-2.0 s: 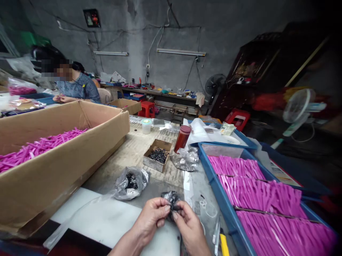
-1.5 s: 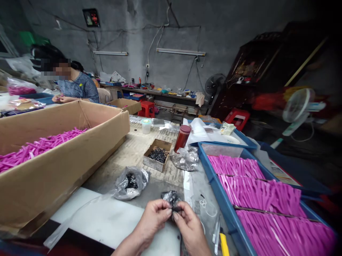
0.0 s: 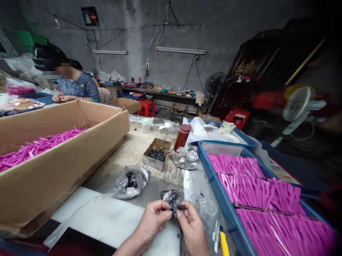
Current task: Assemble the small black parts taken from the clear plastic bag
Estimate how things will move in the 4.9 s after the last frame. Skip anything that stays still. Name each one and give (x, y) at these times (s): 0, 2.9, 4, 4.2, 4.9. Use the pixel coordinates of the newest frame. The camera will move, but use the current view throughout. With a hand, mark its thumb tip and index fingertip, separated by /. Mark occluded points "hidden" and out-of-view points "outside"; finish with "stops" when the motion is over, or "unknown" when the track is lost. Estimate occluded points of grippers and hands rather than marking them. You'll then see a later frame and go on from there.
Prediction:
left hand: (174, 212)/(170, 211) (133, 183)/(135, 186) (133, 183)/(136, 186) (132, 183)/(134, 186) (132, 179)/(130, 184)

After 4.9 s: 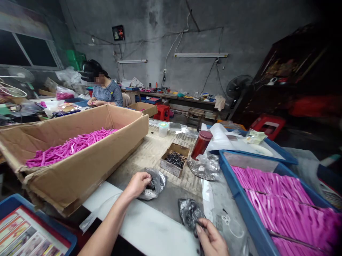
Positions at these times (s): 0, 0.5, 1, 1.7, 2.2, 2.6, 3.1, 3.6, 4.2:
small black part assembly: (200, 225) (193, 217) (192, 215) (196, 212) (194, 211) (194, 210) (192, 214) (192, 215) (194, 216)
small black plastic piece: (150, 178) (180, 200) (190, 211) hidden hidden hidden hidden hidden hidden
left hand: (151, 180)/(150, 185) (181, 198)/(179, 202) (195, 212)/(192, 214) (186, 207)/(184, 209) (185, 209)/(182, 213) (187, 211)/(184, 214) (192, 211)/(191, 215) (192, 212)/(190, 217) (193, 213)/(191, 218)
right hand: (197, 226)/(195, 221) (192, 219)/(187, 216) (192, 218)/(187, 217) (199, 213)/(193, 214) (193, 213)/(188, 214) (197, 211)/(191, 213) (194, 213)/(191, 214) (194, 215)/(191, 216) (196, 219)/(193, 213)

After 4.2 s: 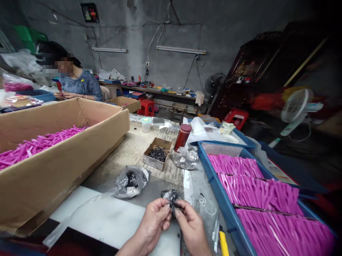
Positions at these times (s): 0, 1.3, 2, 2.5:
left hand: (172, 205)/(171, 209) (174, 208)/(172, 212) (174, 209)/(172, 214) (175, 210)/(174, 217)

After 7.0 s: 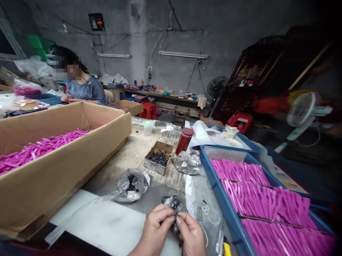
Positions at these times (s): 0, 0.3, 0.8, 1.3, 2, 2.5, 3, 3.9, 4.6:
small black part assembly: (176, 215) (176, 215) (177, 206) (176, 208) (174, 211) (174, 214) stops
left hand: (175, 216)/(179, 221) (172, 215)/(178, 221) (164, 207)/(164, 213) (162, 208)/(161, 213) (169, 210)/(168, 215) (171, 214)/(170, 217) (173, 216)/(172, 218) (174, 217)/(172, 222) (175, 220)/(174, 228)
right hand: (175, 216)/(173, 220) (176, 217)/(174, 219) (181, 208)/(174, 209) (175, 210)/(170, 213) (174, 213)/(174, 214) (175, 218)/(174, 212) (175, 219)/(176, 214) stops

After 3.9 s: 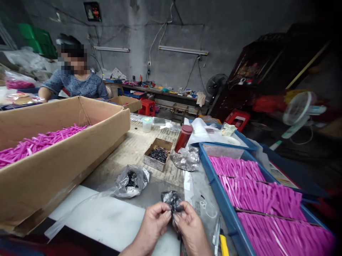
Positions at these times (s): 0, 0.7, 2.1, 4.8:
left hand: (173, 211)/(171, 217) (175, 214)/(173, 222) (172, 211)/(172, 216) (134, 181)/(137, 184)

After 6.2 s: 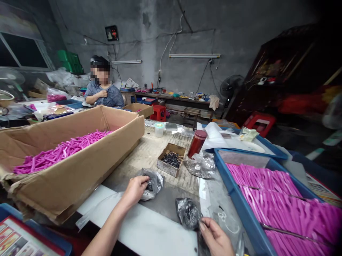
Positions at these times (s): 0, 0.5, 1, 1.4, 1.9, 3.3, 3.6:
small black part assembly: (203, 223) (190, 217) (194, 216) (193, 218) (192, 210) (188, 211) (188, 214)
small black plastic piece: (149, 181) (183, 208) (193, 214) hidden hidden hidden hidden
left hand: (148, 183)/(153, 181) (184, 210)/(184, 210) (194, 218)/(196, 223) (188, 221)/(194, 223) (177, 211)/(180, 219) (185, 211)/(186, 215) (187, 212)/(189, 216)
right hand: (199, 223)/(197, 223) (189, 220)/(184, 219) (195, 218)/(190, 219) (193, 219)/(190, 221) (196, 211)/(189, 212) (194, 217)/(188, 219) (192, 220)/(186, 221)

